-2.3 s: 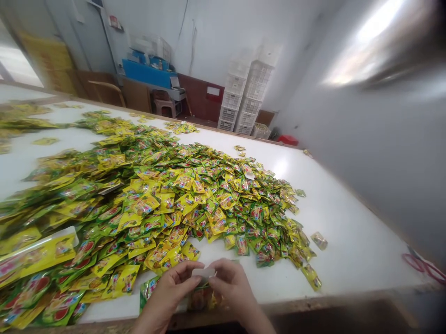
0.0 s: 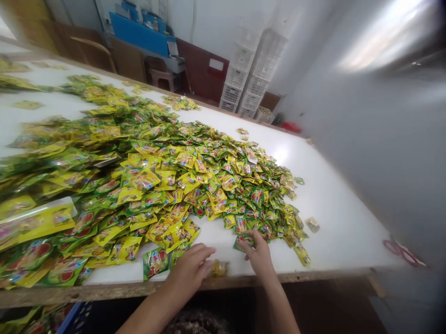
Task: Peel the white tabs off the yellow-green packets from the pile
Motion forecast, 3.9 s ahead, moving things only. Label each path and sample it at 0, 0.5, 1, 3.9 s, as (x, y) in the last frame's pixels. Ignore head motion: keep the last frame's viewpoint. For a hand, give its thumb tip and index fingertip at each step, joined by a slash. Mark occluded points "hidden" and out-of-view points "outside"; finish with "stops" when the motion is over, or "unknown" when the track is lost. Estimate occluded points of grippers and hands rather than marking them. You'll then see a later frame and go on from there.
small green packet: (244, 242) (238, 241) (228, 247) hidden
small yellow packet: (219, 269) (215, 248) (212, 241) hidden
left hand: (208, 264)/(214, 257) (222, 251)/(217, 248) (215, 243)/(205, 242) (152, 213)/(160, 189)
right hand: (240, 240)/(244, 236) (233, 244)/(236, 238) (213, 256)/(219, 245) unknown

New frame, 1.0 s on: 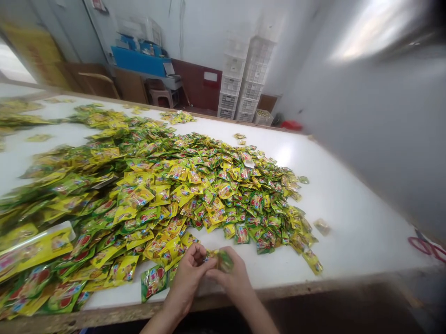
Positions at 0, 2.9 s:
left hand: (213, 257)/(203, 257) (146, 230)/(152, 206)

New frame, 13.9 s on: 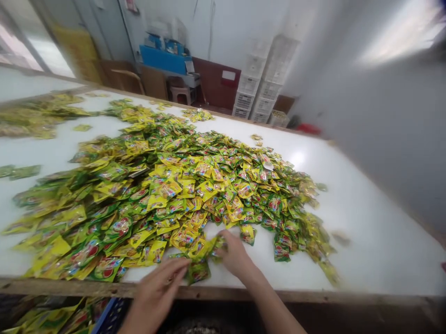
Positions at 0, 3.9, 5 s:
yellow-green pouch with white tab: hidden (236, 242) (242, 255)
right hand: (219, 250)/(216, 235) (244, 258)/(245, 261) (255, 253)/(250, 251)

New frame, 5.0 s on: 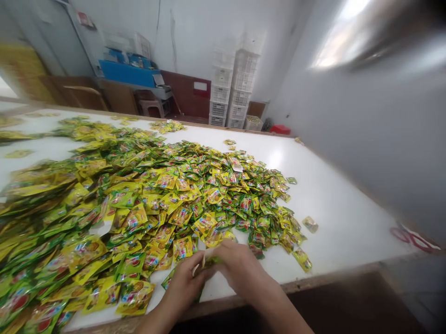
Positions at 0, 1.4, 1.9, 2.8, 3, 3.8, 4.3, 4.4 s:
yellow-green pouch with white tab: (208, 266) (213, 263) (210, 267) (211, 265) (211, 267) (209, 284) (208, 276) (206, 274)
left hand: (213, 267)/(215, 261) (212, 264)/(214, 267) (213, 274)/(216, 264) (211, 267)/(217, 259) (213, 270)/(219, 251) (206, 268)/(213, 259) (208, 263)/(211, 253) (204, 257)/(206, 251)
right hand: (221, 261)/(215, 260) (220, 263)/(218, 263) (220, 260)/(215, 261) (223, 264)/(212, 260) (220, 263)/(215, 264) (214, 275)/(213, 274) (214, 262)/(211, 257) (211, 255)/(208, 251)

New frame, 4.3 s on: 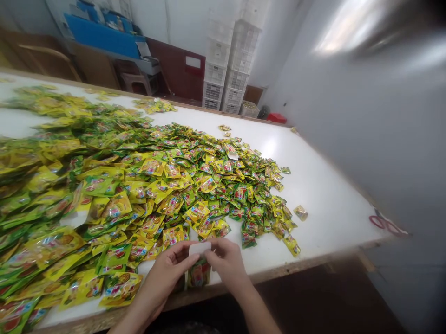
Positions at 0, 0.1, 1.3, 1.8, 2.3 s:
green printed packet: hidden hidden (174, 255) (174, 255) (160, 284)
left hand: (200, 255)/(203, 244) (195, 249)/(198, 242) (198, 269)/(204, 254) unknown
right hand: (206, 253)/(203, 248) (203, 247)/(200, 242) (203, 263)/(203, 258) (199, 262)/(194, 263) (162, 289)/(162, 271)

